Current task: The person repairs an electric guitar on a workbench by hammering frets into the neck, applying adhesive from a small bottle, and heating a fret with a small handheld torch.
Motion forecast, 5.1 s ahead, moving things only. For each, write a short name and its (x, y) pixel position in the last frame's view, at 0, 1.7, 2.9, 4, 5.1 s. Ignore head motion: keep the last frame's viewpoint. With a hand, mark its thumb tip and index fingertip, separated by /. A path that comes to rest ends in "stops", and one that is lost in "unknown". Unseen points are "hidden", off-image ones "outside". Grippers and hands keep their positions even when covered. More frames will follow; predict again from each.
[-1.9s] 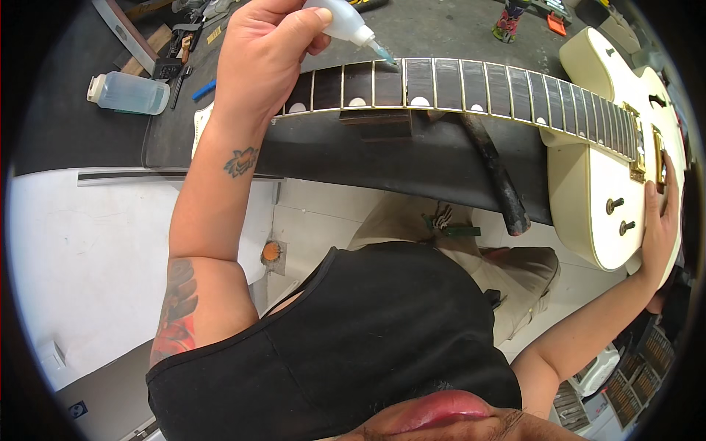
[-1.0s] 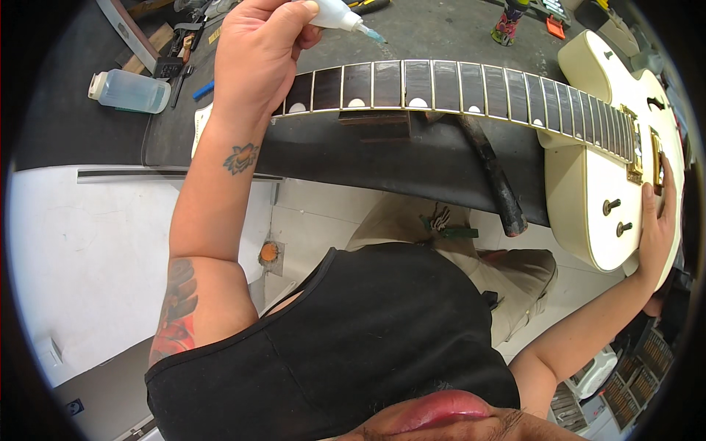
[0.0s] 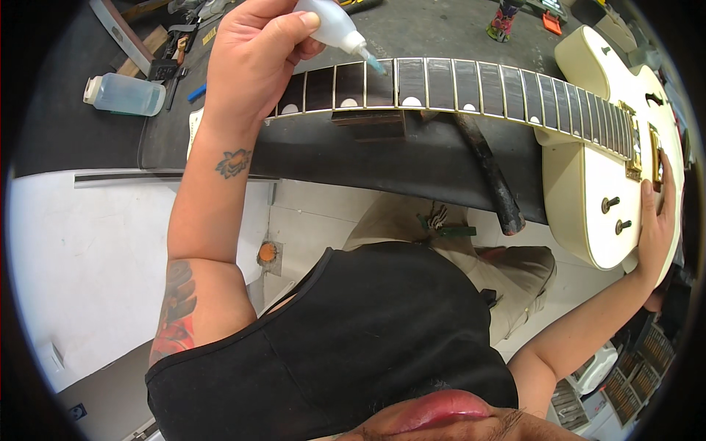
small white glue bottle with blue nozzle: (333, 24) (179, 25) (199, 65) stops
left hand: (316, 12)/outside (176, 26)/(176, 14) (207, 72)/(202, 63) (199, 78)/(191, 61) (201, 79)/(191, 62)
right hand: (651, 180)/(661, 154) (650, 177)/(661, 150) (493, 202)/(492, 183) (499, 193)/(495, 181) unknown

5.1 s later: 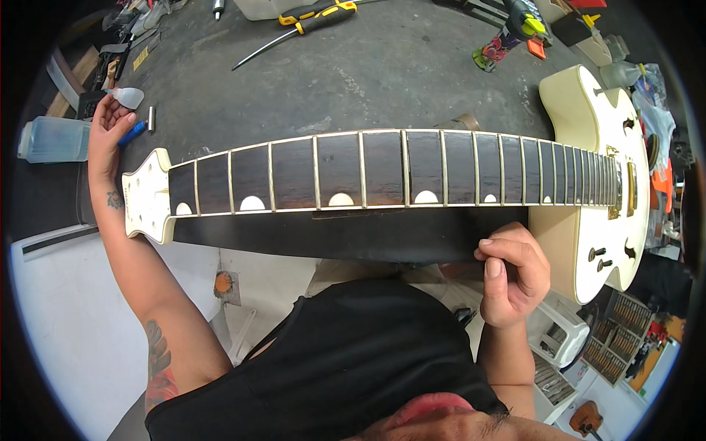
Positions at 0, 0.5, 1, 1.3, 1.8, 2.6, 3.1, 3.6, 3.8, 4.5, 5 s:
black fretting hammer: (477, 218) (477, 218) (477, 218) (477, 218) (474, 269) (382, 348) (400, 336) (368, 318) (358, 314) (348, 293) (323, 271)
left hand: (131, 114)/(121, 92) (131, 114)/(122, 91) (131, 115)/(122, 92) (131, 114)/(121, 91) (68, 242)/(49, 226) (531, 247)/(617, 119) (486, 266)/(603, 148) (479, 217)/(576, 61) (473, 193)/(563, 39) (477, 116)/(553, 26) (477, 56)/outside

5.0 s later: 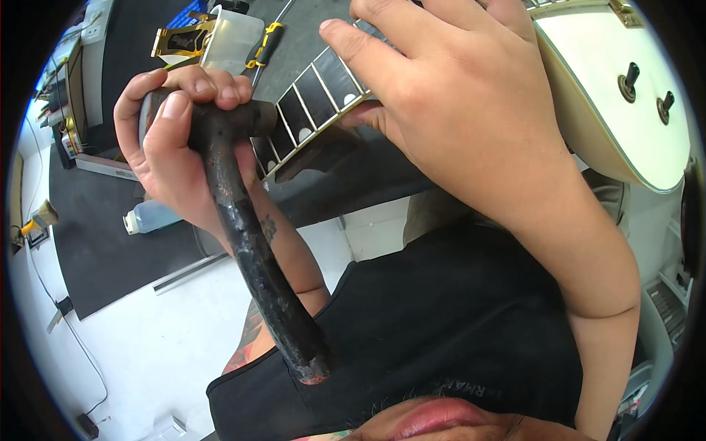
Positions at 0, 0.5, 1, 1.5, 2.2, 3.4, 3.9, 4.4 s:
black fretting hammer: (236, 213) (239, 205) (268, 238) (276, 255) (246, 301) (432, 147) (431, 118) (426, 114)
left hand: (172, 112)/(159, 66) (176, 102)/(166, 60) (194, 172)/(139, 125) (209, 185)/(148, 142) (222, 241)/(203, 225) (396, 191)/(382, 191) (429, 193)/(423, 186) (295, 169)/(209, 81)
right hand: (366, 59)/(348, 14) (368, 61)/(353, 14) (359, 72)/(347, 18) (362, 83)/(347, 20) (375, 99)/(319, 34) (483, 190)/(466, 136) (454, 135)/(442, 86) (450, 131)/(441, 84)

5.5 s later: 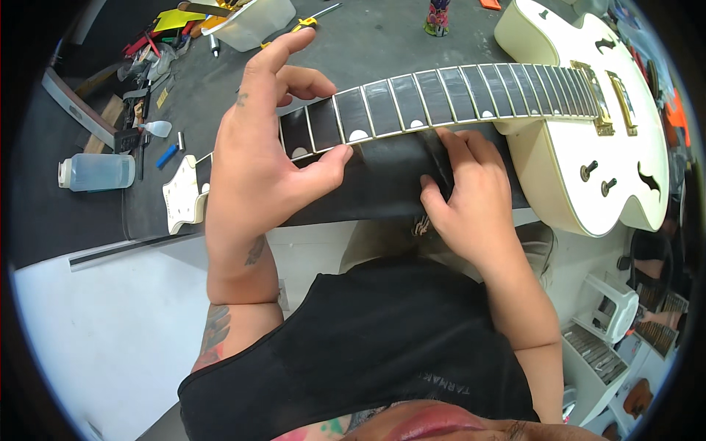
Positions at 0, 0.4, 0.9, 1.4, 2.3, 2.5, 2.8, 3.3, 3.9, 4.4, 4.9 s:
left hand: (340, 147)/(316, 33) (335, 149)/(313, 36) (284, 164)/(253, 57) (314, 153)/(288, 59) (311, 158)/(291, 98) (311, 158)/(288, 97) (306, 158)/(287, 99) (301, 160)/(281, 92) (108, 171)/(97, 152) (142, 157)/(137, 152) (179, 108)/(179, 110)
right hand: (437, 177)/(447, 134) (436, 177)/(448, 134) (437, 178)/(448, 135) (437, 177)/(448, 135) (440, 189)/(449, 139) (440, 192)/(449, 138) (440, 189)/(449, 139) (441, 186)/(448, 137) (441, 187)/(445, 138) (438, 183)/(446, 140) (438, 181)/(446, 136)

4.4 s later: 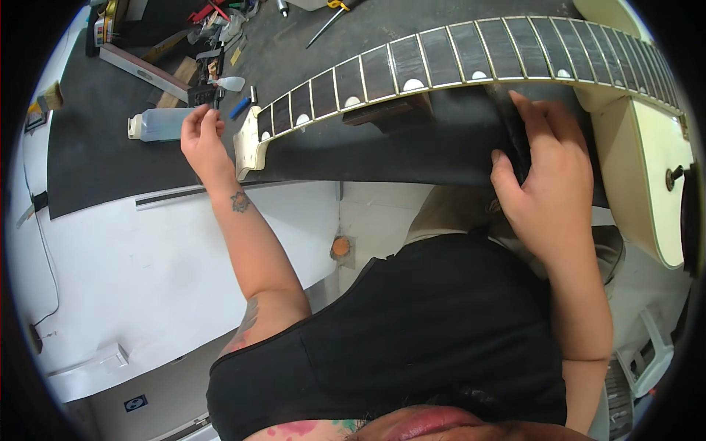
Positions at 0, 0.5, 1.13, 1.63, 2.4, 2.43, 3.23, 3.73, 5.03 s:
small white glue bottle with blue nozzle: (231, 84) (227, 81) (224, 79) (245, 52) (300, 44) stops
black fretting hammer: (509, 118) (509, 118) (509, 118) (509, 118) (535, 167) (524, 129) (380, 102) (399, 107) (385, 83)
left hand: (210, 110)/(205, 106) (247, 65)/(248, 67) (228, 73)/(225, 70) (226, 59)/(236, 36) (246, 68)/(227, 41) (270, 77)/(250, 43) (359, 111)/(351, 72) (358, 112)/(354, 65) (329, 131)/(366, 106)
right hand: (512, 153)/(523, 104) (512, 149)/(523, 99) (513, 150)/(525, 100) (517, 151)/(526, 104) (518, 311)/(523, 186) (523, 292)/(537, 136) (473, 204)/(414, 73) (487, 203)/(433, 72) (475, 172)/(414, 46)

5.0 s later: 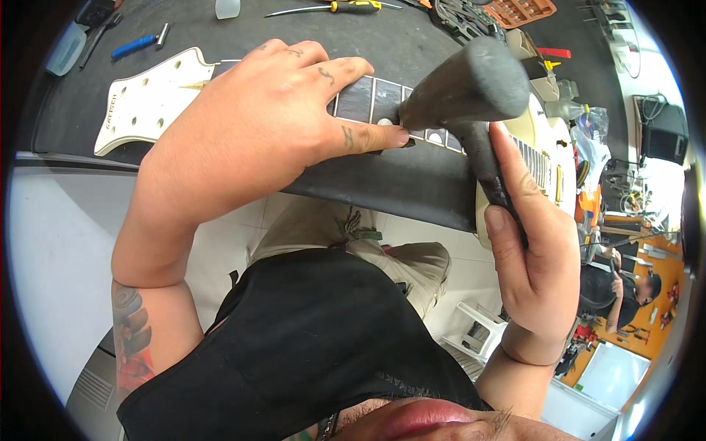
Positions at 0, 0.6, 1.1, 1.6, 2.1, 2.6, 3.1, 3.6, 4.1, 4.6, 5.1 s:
small white glue bottle with blue nozzle: (227, 8) (227, 8) (227, 8) (227, 8) (227, 8) (218, 3) outside (235, 3) outside (292, 30) (288, 30)
black fretting hammer: (478, 149) (472, 133) (475, 126) (479, 113) (482, 112) (468, 242) (456, 169) (463, 173) stops
left hand: (332, 133)/(388, 130) (329, 132)/(388, 129) (332, 133)/(389, 128) (329, 133)/(390, 127) (326, 128)/(388, 127) (255, 68)/(306, 8) (212, 8)/outside (252, 8)/outside outside (369, 15)/(378, 3) (371, 26)/(376, 6)
right hand: (501, 215)/(496, 139) (500, 200)/(497, 124) (508, 180)/(510, 104) (508, 172)/(508, 97) (508, 164)/(510, 97) (469, 270)/(480, 229) (436, 191)/(448, 164) stops

